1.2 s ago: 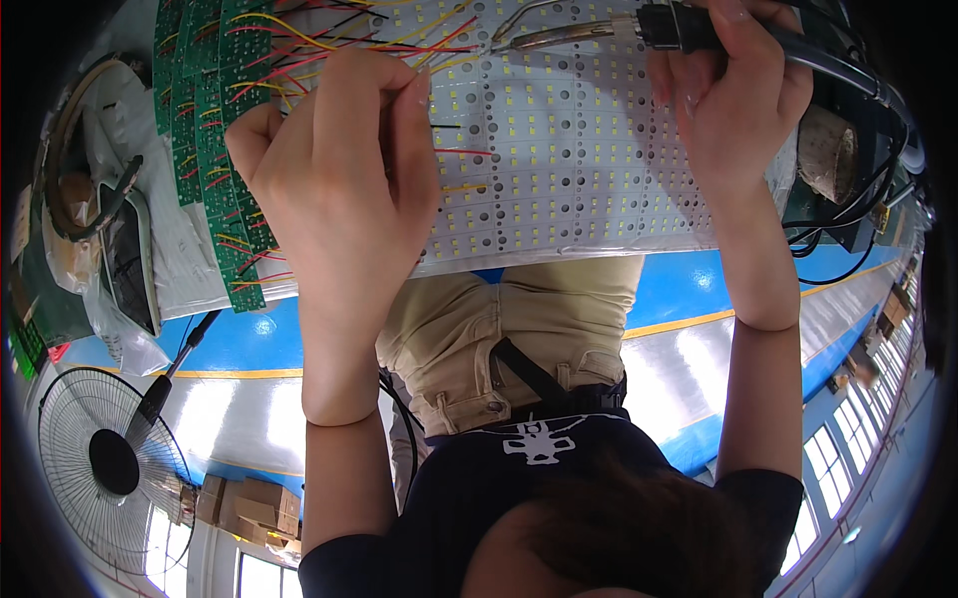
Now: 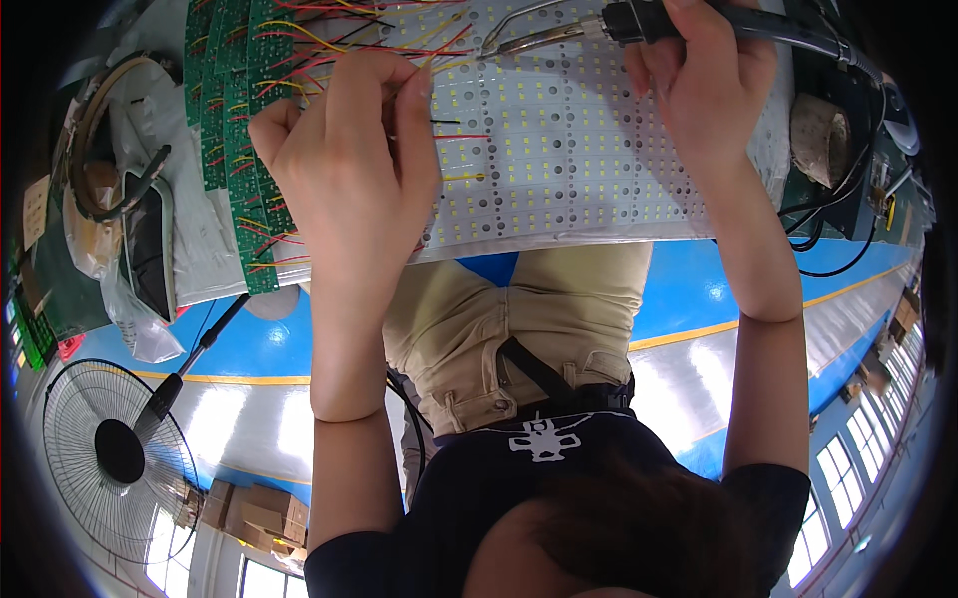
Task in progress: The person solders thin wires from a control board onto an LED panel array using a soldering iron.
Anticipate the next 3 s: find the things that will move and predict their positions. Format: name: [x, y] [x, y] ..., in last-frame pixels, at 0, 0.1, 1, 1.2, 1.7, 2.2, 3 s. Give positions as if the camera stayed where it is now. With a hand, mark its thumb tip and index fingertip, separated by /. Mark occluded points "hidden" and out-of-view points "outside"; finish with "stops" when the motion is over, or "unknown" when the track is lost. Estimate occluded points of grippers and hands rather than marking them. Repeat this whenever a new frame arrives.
soldering iron with black handle: [641, 21] [642, 21] [648, 17] [654, 18] [657, 17] [661, 6] outside
thin red wire: [455, 136] [455, 136] [455, 136] [455, 136] [455, 136] [438, 123] [413, 105]
left hand: [415, 78]/[404, 79] [417, 79]/[406, 80] [421, 80]/[407, 84] [420, 79]/[409, 85] [422, 76]/[412, 78] [414, 104]/[399, 74] [367, 141]/[352, 121]
right hand: outside/[678, 16] outside/[681, 19] outside/[688, 19] outside/[692, 17] outside/[694, 15] outside/[687, 4] outside

